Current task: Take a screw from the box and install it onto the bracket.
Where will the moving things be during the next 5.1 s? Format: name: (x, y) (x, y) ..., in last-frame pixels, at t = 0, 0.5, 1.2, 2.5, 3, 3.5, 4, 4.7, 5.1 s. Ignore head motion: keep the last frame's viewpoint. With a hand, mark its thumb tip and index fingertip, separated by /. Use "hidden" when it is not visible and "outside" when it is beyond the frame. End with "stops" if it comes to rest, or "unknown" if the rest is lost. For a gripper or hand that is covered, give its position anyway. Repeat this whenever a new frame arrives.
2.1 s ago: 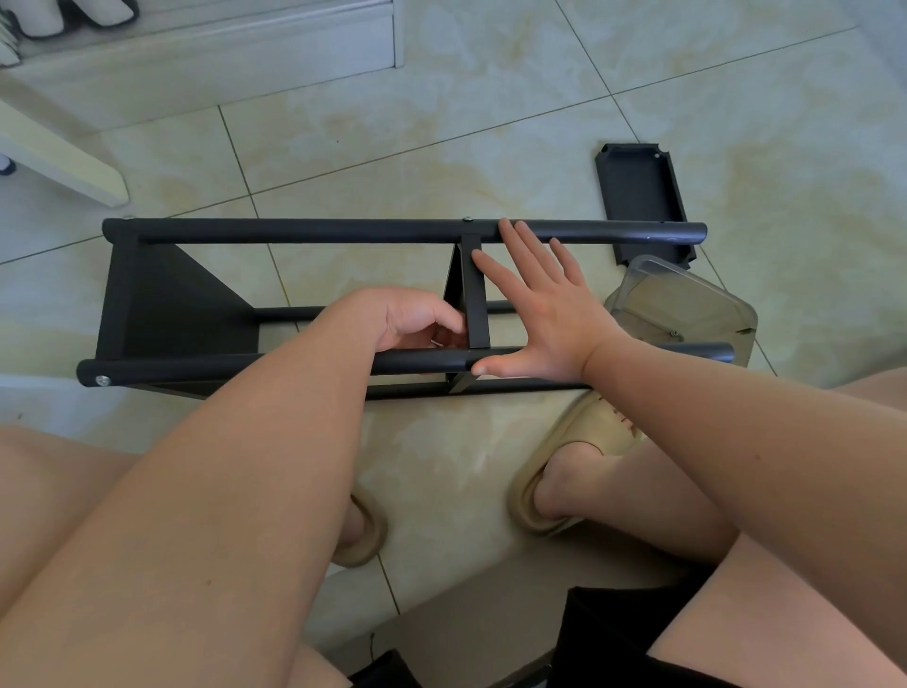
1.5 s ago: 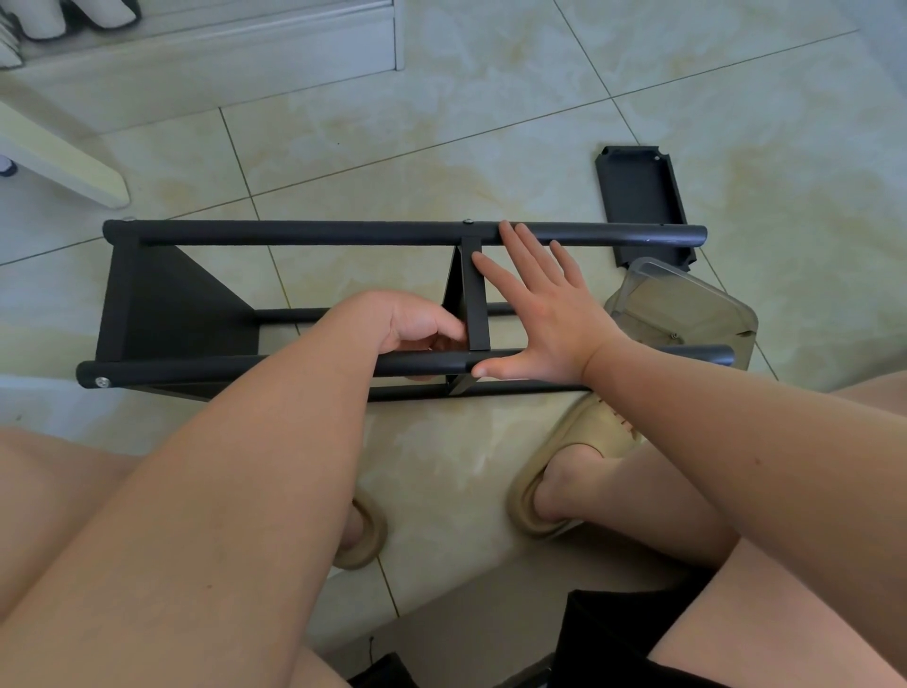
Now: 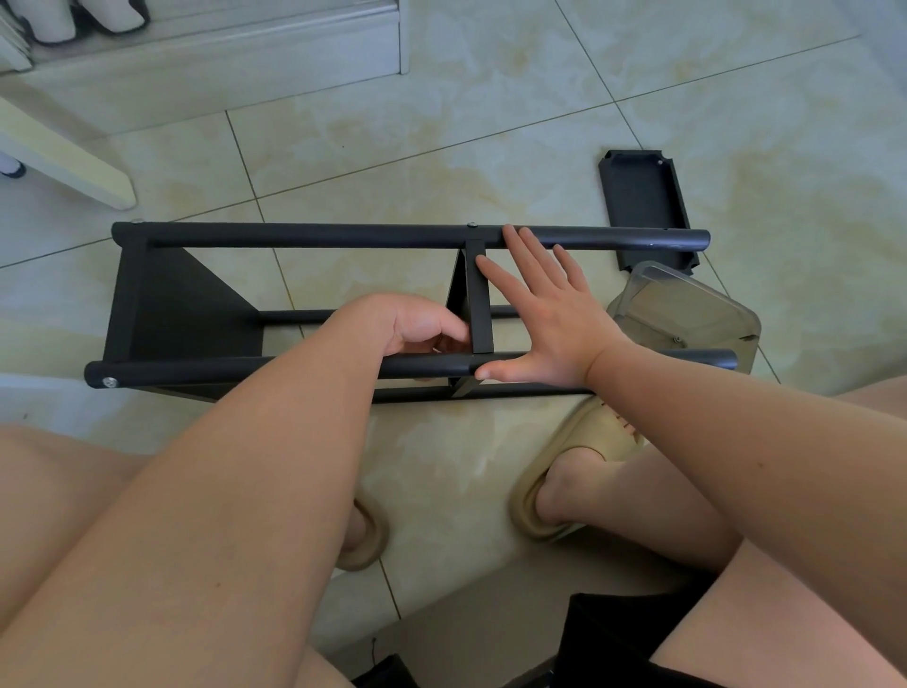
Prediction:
black metal shelf rack: (476, 299) (476, 298) (476, 299) (476, 299) (475, 300) (464, 294) (394, 202) (403, 189) (405, 212)
left hand: (469, 348)/(475, 359) (470, 342)/(479, 352) (470, 350)/(467, 358) (470, 346)/(475, 359) (464, 352)/(475, 360) (427, 322)/(423, 346) (376, 216)/(338, 244) (326, 175)/(329, 171) (300, 138)/(310, 104)
right hand: (473, 366)/(485, 253) (472, 366)/(484, 254) (472, 366)/(484, 254) (472, 366)/(484, 254) (473, 366)/(484, 254) (469, 348)/(473, 236) (402, 221)/(405, 144) (480, 155)/(457, 138) (460, 124)/(439, 93)

